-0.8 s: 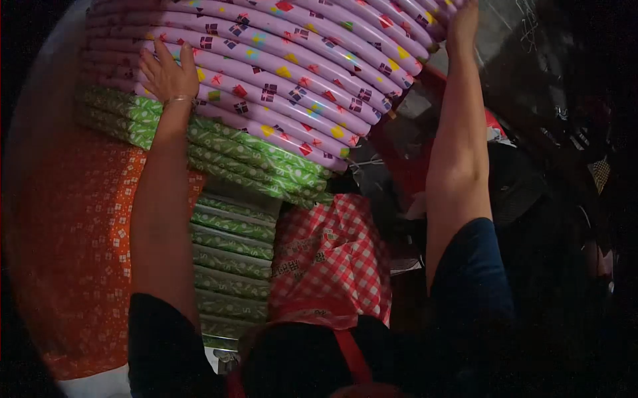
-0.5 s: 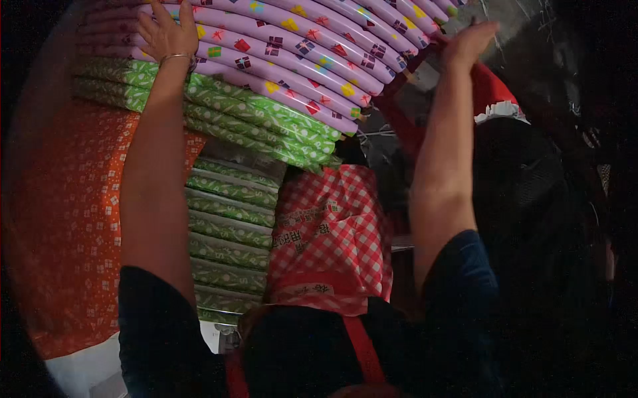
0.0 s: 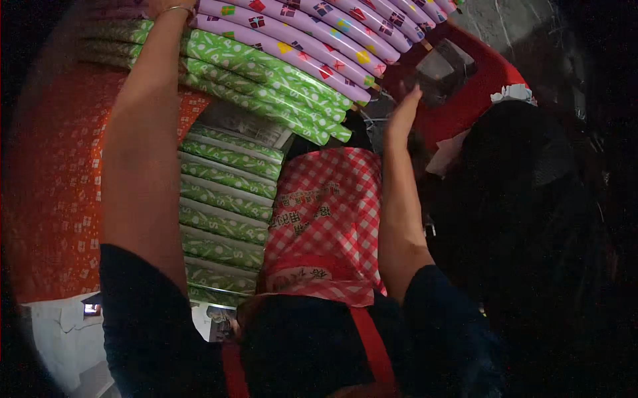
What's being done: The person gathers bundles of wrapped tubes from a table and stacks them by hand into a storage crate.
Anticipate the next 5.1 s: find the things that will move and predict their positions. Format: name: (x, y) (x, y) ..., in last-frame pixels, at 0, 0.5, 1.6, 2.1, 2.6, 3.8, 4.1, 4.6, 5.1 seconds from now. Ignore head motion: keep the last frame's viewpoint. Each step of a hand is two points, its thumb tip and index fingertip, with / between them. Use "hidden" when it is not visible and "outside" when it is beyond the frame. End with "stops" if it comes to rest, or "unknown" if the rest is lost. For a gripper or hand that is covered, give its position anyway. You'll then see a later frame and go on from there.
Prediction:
bunch of green patterned wrapped tubes: (229, 72) (229, 72) (229, 72) (224, 80) (233, 77) (226, 72) (213, 71) (217, 69) (247, 73)
left hand: outside (214, 54)/(191, 53) (172, 39)/(136, 59) (169, 36)/(139, 40) (163, 40)/(131, 50) (158, 37)/(122, 50) (159, 35)/(126, 50) (156, 43)/(137, 49) (243, 58)/(208, 45)
right hand: (417, 90)/(414, 80) (372, 109)/(360, 101) (375, 111)/(385, 101) (368, 89)/(351, 84) (341, 102)/(349, 97) (347, 86)/(366, 82) (393, 50)/(402, 52) (393, 73)/(396, 71) (328, 143)/(331, 129)

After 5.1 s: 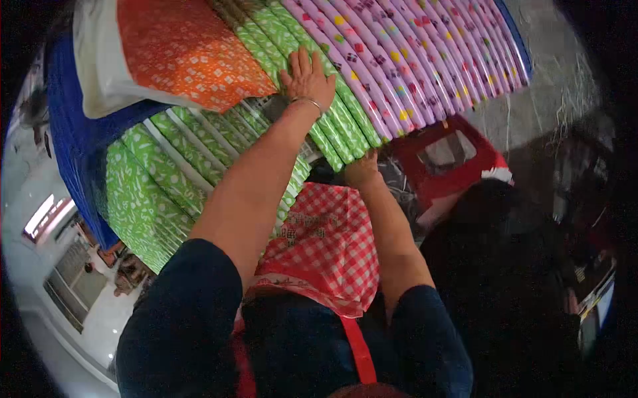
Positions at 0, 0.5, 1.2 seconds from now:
bunch of green patterned wrapped tubes: (309, 92) (295, 67) (301, 80)
left hand: (331, 75)/(313, 52) outside (285, 8)/(258, 5)
right hand: (347, 172)/(351, 164) (346, 194)/(344, 176) (337, 199)/(344, 193)

